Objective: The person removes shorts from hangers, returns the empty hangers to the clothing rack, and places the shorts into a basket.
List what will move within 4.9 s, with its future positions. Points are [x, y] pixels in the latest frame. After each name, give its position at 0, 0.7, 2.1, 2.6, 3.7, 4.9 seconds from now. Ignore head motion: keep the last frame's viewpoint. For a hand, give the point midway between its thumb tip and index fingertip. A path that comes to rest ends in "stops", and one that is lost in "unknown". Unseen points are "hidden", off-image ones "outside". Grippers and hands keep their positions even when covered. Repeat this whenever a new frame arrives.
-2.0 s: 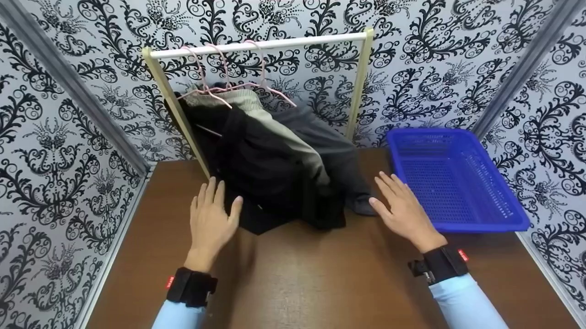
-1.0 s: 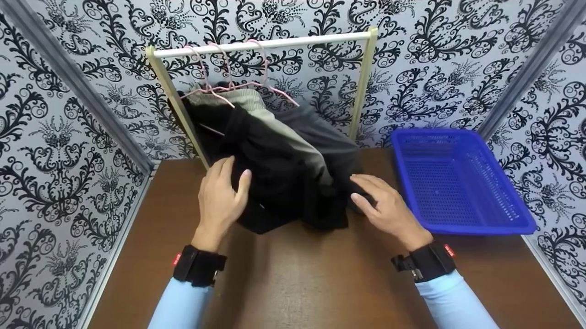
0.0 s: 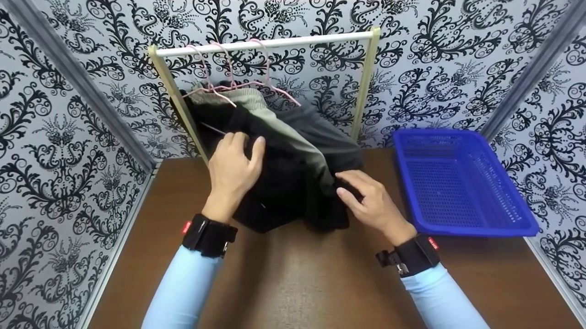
pink wire hanger: [211, 97] [211, 96] [209, 98] [207, 96] [212, 95] [225, 106]
left hand: [255, 144] [253, 128] [250, 133] [251, 130] [258, 133] [277, 152]
right hand: [339, 185] [330, 183] [321, 186] [319, 186] [323, 184] [326, 189]

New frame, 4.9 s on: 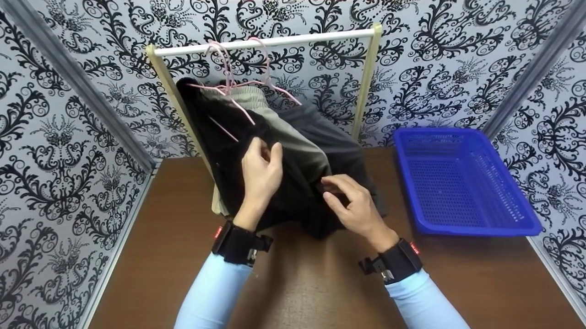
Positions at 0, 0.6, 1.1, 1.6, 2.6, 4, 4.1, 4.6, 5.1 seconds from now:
black shorts: [256, 175] [250, 176] [252, 180] [258, 186] [270, 195] [310, 202] stops
pink wire hanger: [223, 106] [233, 116] [241, 126] [256, 139] [270, 163] [301, 163] [303, 164] [307, 165] [312, 169]
left hand: [276, 152] [283, 165] [290, 175] [307, 189] [327, 202] [266, 154] [261, 150] [250, 146] [250, 156]
right hand: [325, 189] [324, 194] [325, 196] [327, 198] [335, 203] [371, 189] [373, 188] [380, 188] [385, 189]

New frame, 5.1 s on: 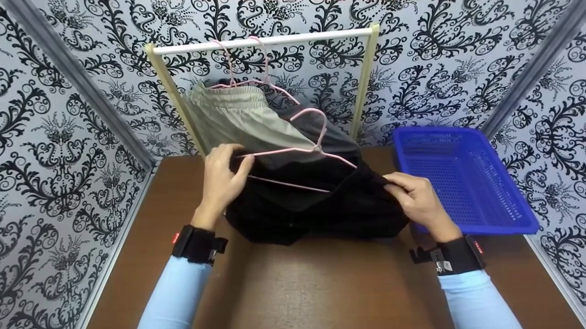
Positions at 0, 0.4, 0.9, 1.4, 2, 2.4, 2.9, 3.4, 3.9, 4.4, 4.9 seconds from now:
pink wire hanger: [311, 166] [312, 169] [317, 172] [325, 182] stops
left hand: [250, 154] [252, 162] [256, 169] [264, 179] [261, 179] [256, 180] [253, 179] [250, 179] [249, 178] [245, 175] [243, 177]

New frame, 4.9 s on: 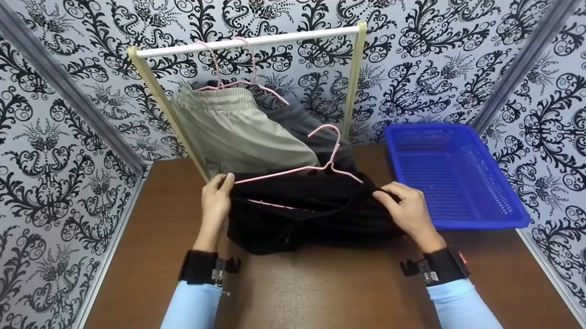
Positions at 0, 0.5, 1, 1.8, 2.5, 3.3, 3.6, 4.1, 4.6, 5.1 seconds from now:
left hand: [234, 180] [236, 180] [229, 183] [230, 184] [241, 198] [248, 190] [249, 190] [246, 192] [243, 196] [248, 193]

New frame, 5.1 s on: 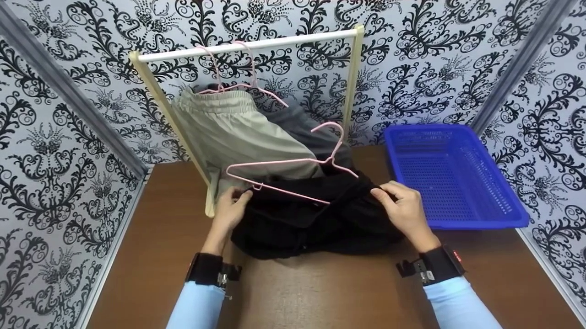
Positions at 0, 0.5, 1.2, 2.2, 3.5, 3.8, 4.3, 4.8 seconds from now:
pink wire hanger: [320, 179] [320, 177] [317, 179] [313, 186] stops
left hand: [249, 195] [251, 196] [254, 182] [288, 175] [291, 178] [293, 178] [293, 182] [291, 183]
right hand: [375, 195] [375, 193] [373, 194] [370, 195] [364, 182] [359, 185] [353, 185] [351, 185]

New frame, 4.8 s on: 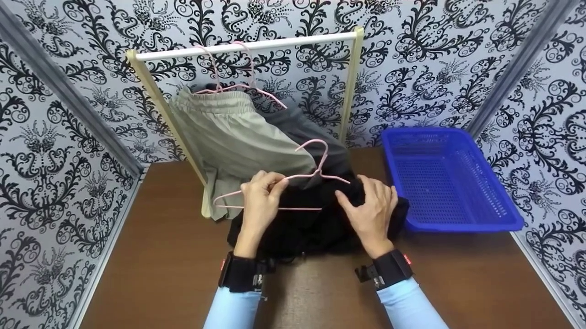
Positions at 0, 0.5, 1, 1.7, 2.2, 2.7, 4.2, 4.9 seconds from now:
pink wire hanger: [308, 188] [309, 189] [310, 190] [308, 188] [305, 186] [303, 185] [285, 184] [284, 182]
left hand: [289, 185] [290, 185] [291, 186] [289, 184] [284, 182] [282, 178] [261, 174] [260, 175]
right hand: [348, 187] [353, 188] [356, 188] [356, 188] [359, 188] [363, 187] [384, 196] [389, 206]

